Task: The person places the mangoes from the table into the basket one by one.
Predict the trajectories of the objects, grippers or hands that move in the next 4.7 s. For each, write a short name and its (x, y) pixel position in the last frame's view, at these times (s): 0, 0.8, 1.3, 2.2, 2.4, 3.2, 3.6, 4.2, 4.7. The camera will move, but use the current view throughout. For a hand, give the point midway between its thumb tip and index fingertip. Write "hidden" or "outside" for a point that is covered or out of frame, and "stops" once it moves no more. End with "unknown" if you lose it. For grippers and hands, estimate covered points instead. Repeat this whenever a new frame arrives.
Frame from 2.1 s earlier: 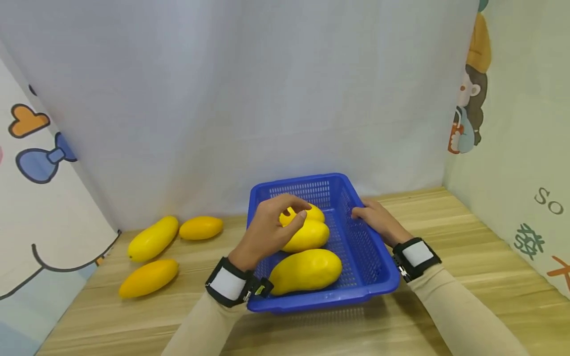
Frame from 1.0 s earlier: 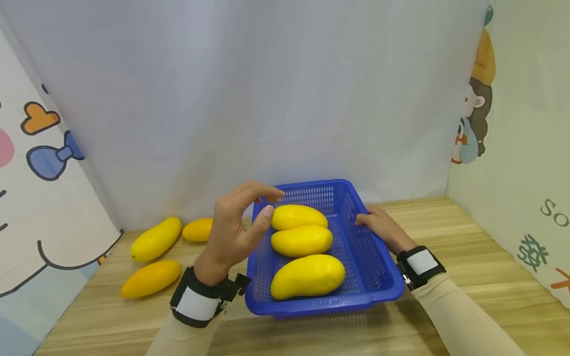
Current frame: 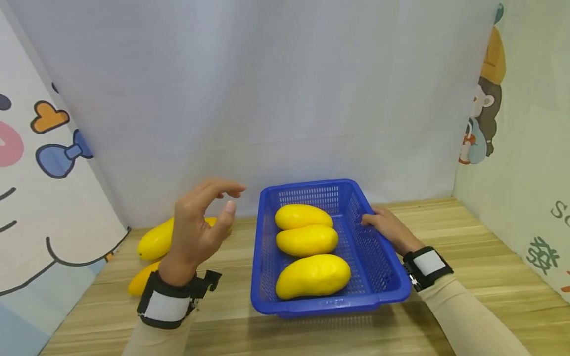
left hand: (237, 196) (211, 197) (202, 200) (190, 211) (189, 215) (187, 221) (188, 232) (187, 237) (188, 247)

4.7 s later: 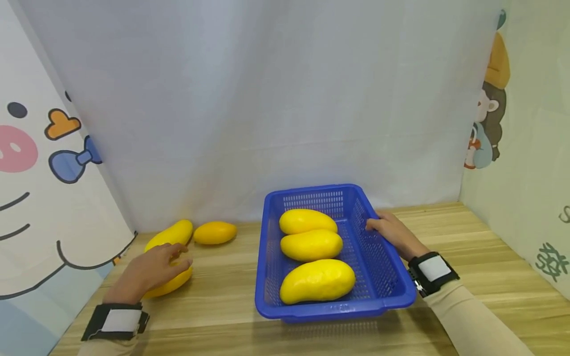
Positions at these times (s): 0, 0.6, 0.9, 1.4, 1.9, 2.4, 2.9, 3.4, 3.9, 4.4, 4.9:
orange-yellow mango: (165, 281) (165, 280) (166, 279) (167, 278) (170, 273) (171, 261) (177, 246) (185, 239) (194, 233) (203, 228) (212, 219)
left hand: (193, 251) (193, 260) (193, 265) (189, 269) (191, 263) (191, 249) (198, 235) (204, 228) (211, 224) (228, 216) (235, 206)

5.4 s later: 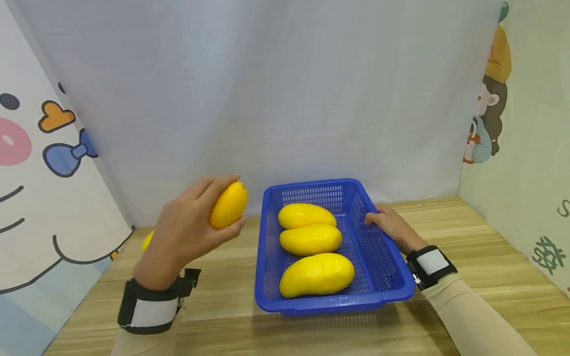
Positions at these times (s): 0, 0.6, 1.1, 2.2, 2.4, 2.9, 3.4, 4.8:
orange-yellow mango: (224, 209) (236, 204) (244, 204) (289, 198) (288, 197) (302, 197) (312, 196) (313, 216)
left hand: (241, 199) (252, 195) (259, 195) (300, 190) (302, 190) (314, 190) (322, 189) (325, 210)

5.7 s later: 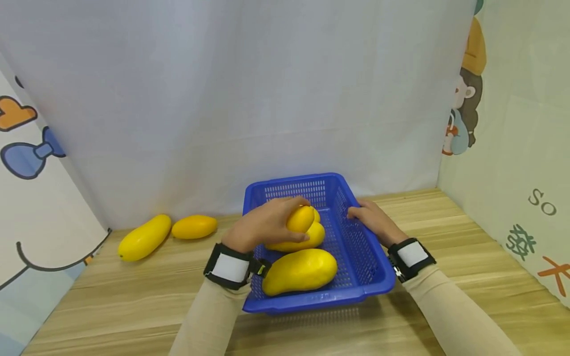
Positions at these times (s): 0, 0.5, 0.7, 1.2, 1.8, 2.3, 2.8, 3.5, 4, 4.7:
orange-yellow mango: (292, 223) (289, 230) (289, 230) (285, 237) (283, 240) stops
left hand: (305, 219) (301, 225) (300, 227) (298, 233) (296, 236) (296, 238) (296, 238) (310, 219) (308, 200) (277, 188)

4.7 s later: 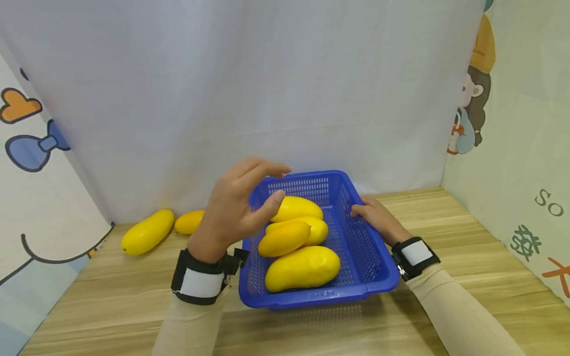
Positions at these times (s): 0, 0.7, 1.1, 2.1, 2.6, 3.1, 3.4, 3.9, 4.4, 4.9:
left hand: (283, 184) (243, 172) (230, 171) (202, 174) (208, 180) (203, 185) (205, 182) (204, 183) (205, 187) (209, 186)

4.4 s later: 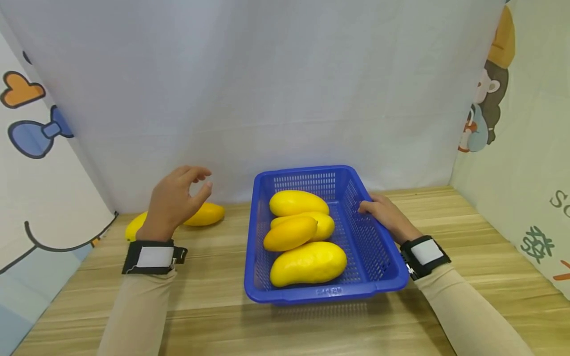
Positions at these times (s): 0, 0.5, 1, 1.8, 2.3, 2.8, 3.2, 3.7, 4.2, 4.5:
left hand: (211, 180) (215, 179) (222, 185) (223, 191) (224, 197) (221, 200) (223, 205) (223, 209) (223, 212) (222, 214)

